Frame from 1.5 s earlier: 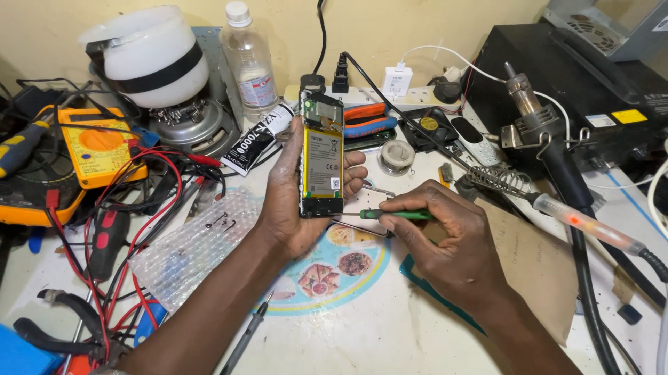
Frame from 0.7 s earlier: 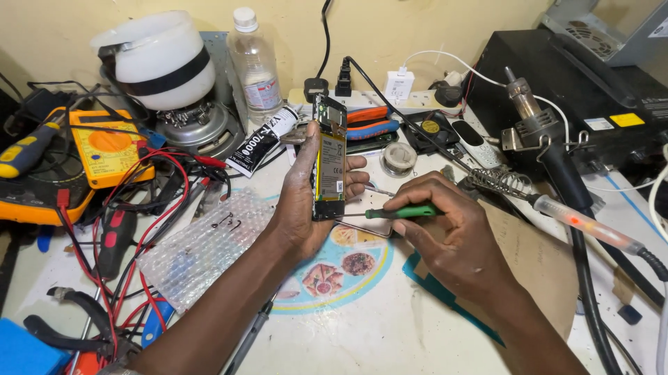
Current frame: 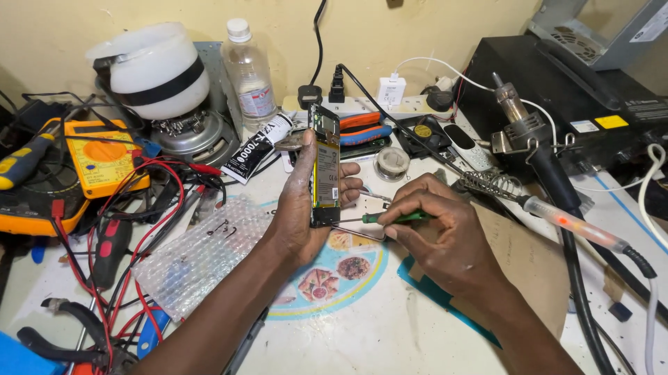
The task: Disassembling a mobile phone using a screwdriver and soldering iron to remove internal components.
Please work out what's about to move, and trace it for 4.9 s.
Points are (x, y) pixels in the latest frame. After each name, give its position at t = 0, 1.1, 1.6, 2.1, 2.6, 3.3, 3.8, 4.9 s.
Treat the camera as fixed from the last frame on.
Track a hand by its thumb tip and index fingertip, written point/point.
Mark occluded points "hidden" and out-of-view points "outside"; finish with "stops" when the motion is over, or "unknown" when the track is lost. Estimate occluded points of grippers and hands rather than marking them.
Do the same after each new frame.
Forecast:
opened smartphone with yellow-edged battery: (325, 167) (324, 167) (321, 165) (322, 169) (326, 170) (327, 168) (328, 167) (346, 172)
green-handled screwdriver: (396, 218) (395, 216) (402, 211) (425, 193) (402, 218) (407, 216) (421, 200) (379, 219)
small black phone speaker cover: (325, 217) (325, 217) (323, 215) (326, 214) (327, 216) (325, 217) (326, 218) (342, 228)
left hand: (305, 137)/(342, 148) (304, 139)/(339, 148) (299, 135)/(337, 146) (287, 136)/(340, 152) (295, 138)/(346, 155) (290, 134)/(363, 149) (290, 131)/(362, 142) (327, 139)/(383, 180)
right hand: (386, 224)/(382, 217) (380, 228)/(385, 203) (394, 220)/(395, 204) (419, 194)/(422, 186) (390, 214)/(388, 208) (398, 209)/(398, 212) (421, 194)/(419, 193) (338, 238)/(347, 221)

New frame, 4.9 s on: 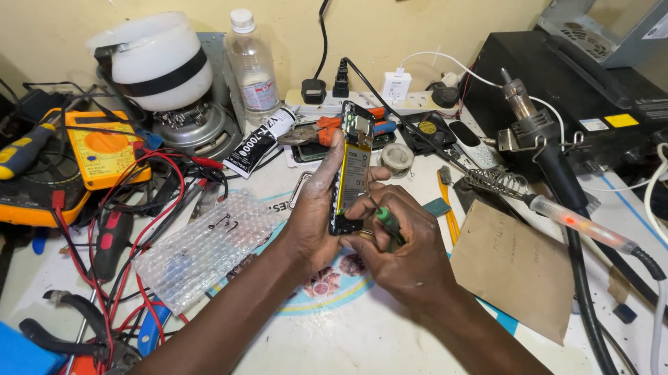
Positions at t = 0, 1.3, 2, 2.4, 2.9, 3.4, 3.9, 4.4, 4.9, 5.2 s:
opened smartphone with yellow-edged battery: (353, 169) (340, 168) (334, 169) (339, 166) (355, 175) (294, 160) (290, 159) (307, 153) (316, 150) (323, 153)
green-handled screwdriver: (385, 217) (458, 192) (434, 191) (429, 194) (468, 180) (418, 205) (403, 192) (427, 172) (432, 175) (437, 178)
small black phone speaker cover: (348, 225) (394, 203) (397, 208) hidden hidden hidden (364, 206) (357, 217) stops
small green circuit board: hidden (341, 220) (337, 220) (352, 218) (390, 220) (339, 194) (338, 183) (354, 172) (361, 178) (367, 182)
left hand: (335, 135)/(390, 177) (307, 133)/(378, 151) (312, 133)/(369, 143) (326, 135)/(382, 142) (381, 171)/(392, 157) (308, 136)/(313, 130) (297, 138)/(311, 134) (349, 161)/(340, 139) (364, 165)/(356, 162) (368, 169)/(358, 163)
right hand: (344, 235)/(353, 218) (397, 215)/(437, 224) (407, 202)/(418, 212) (380, 207)/(410, 232) (411, 190)/(443, 213) (416, 217)/(433, 227) (378, 206)/(378, 208) (444, 175)/(420, 174) (430, 178)/(432, 160) (435, 177)/(434, 166)

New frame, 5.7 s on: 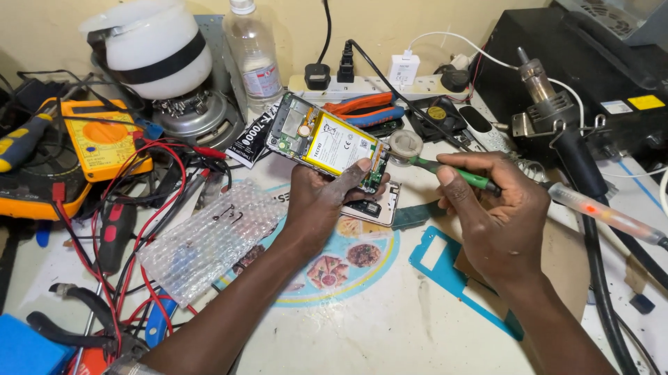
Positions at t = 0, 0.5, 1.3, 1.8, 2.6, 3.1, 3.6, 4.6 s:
green-handled screwdriver: (443, 170) (448, 173) (440, 185) (435, 187) stops
left hand: (370, 163)/(369, 152) (367, 162)/(363, 152) (363, 152)/(358, 138) (363, 151)/(358, 140) (364, 150)/(357, 140) (361, 155)/(343, 158) (358, 159)/(338, 174) (367, 160)/(359, 202)
right hand: (444, 171)/(444, 161) (445, 167)/(446, 161) (432, 184)/(439, 177) (425, 188)/(433, 179) (425, 190)/(430, 178) (416, 192)/(423, 169) (413, 200)/(415, 170) (426, 188)/(427, 181)

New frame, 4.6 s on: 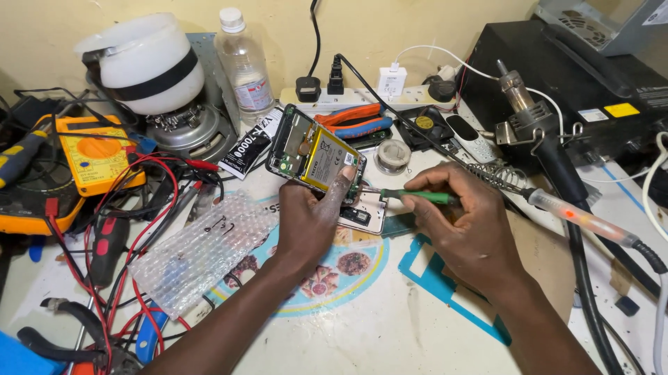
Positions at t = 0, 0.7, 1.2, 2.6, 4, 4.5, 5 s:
green-handled screwdriver: (412, 195) (411, 194) (412, 194) (418, 196) (418, 198) (420, 201) (433, 192)
left hand: (351, 171)/(345, 212) (350, 172)/(349, 212) (351, 172)/(349, 208) (343, 167)/(345, 172) (331, 159)/(336, 155) (323, 153)/(334, 149) (330, 156)/(334, 157)
right hand: (408, 198)/(409, 191) (401, 206)/(408, 184) (403, 207)/(415, 187) (410, 197)/(420, 192) (409, 196)/(417, 194) (411, 198)/(418, 196) (426, 187)/(432, 188)

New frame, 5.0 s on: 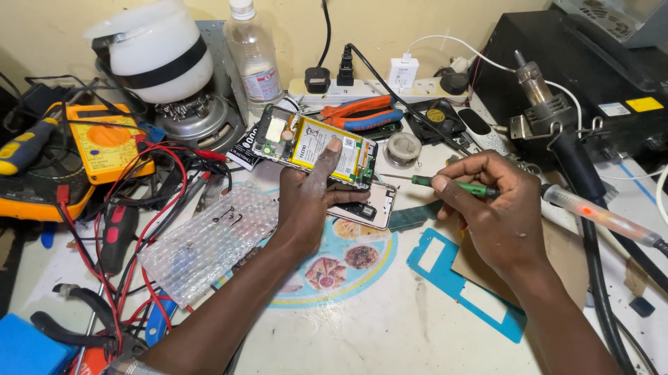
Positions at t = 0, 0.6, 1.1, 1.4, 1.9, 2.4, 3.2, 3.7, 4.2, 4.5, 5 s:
opened smartphone with yellow-edged battery: (316, 147) (329, 148) (382, 153) (410, 210) (387, 209) (389, 217) (380, 211) (376, 219) (369, 219) (370, 220) (382, 235)
green-handled screwdriver: (444, 184) (461, 144) (505, 159) (525, 152) (495, 173) (487, 177) (499, 174) (459, 160) (471, 166) (476, 168) (481, 180)
small green circuit board: (365, 174) (381, 172) (449, 148) (449, 153) (418, 162) (420, 169) (406, 163) (401, 169) (388, 167) (389, 168) (406, 181)
left hand: (338, 146)/(342, 147) (352, 148)/(348, 131) (368, 167)/(405, 153) (327, 136)/(446, 196) (377, 172)/(426, 202) (393, 186)/(435, 194) (371, 162)/(427, 197) (363, 158)/(417, 193) (352, 152)/(412, 210) (353, 153)/(413, 210) (391, 175)/(428, 192)
right hand: (437, 179)/(443, 181) (459, 160)/(438, 177) (444, 177)/(487, 187) (463, 172)/(500, 183) (430, 188)/(479, 204) (426, 186)/(466, 206) (434, 187)/(484, 202) (465, 160)/(440, 140) (460, 161)/(458, 163) (476, 161)/(473, 165) (420, 190)/(466, 205)

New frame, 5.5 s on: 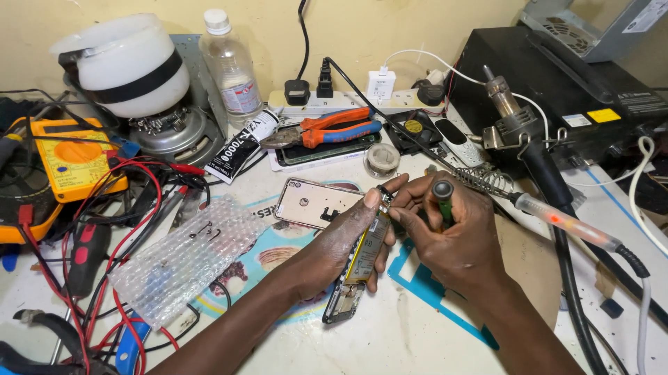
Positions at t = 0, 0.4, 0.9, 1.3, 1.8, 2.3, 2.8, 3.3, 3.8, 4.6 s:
opened smartphone with yellow-edged battery: (360, 253) (360, 253) (358, 254) (359, 254) (357, 245) (358, 247) (356, 248) (356, 247) (357, 253) (352, 270)
green-handled screwdriver: (445, 203) (432, 205) (416, 219) (407, 230) (450, 203) (451, 205) (462, 192) (470, 182) (470, 180) (427, 196)
small green circuit board: (384, 198) (385, 198) (385, 197) (385, 196) (385, 196) (387, 198) (393, 203) (399, 192) (399, 198) (365, 211)
left hand: (376, 193)/(403, 174) (372, 191)/(397, 246) (377, 192)/(394, 252) (374, 198)/(410, 238) (356, 186)/(411, 216) (357, 190)/(409, 223) (357, 187)/(411, 208) (357, 181)/(412, 231) (368, 193)/(401, 224) (384, 218)/(377, 192)
right hand: (394, 207)/(399, 205) (397, 209)/(401, 216) (409, 217)/(401, 215) (384, 219)/(405, 238) (391, 199)/(422, 223) (394, 202)/(431, 231) (401, 205)/(440, 218) (406, 202)/(447, 207) (409, 203)/(454, 200) (410, 201)/(425, 188)

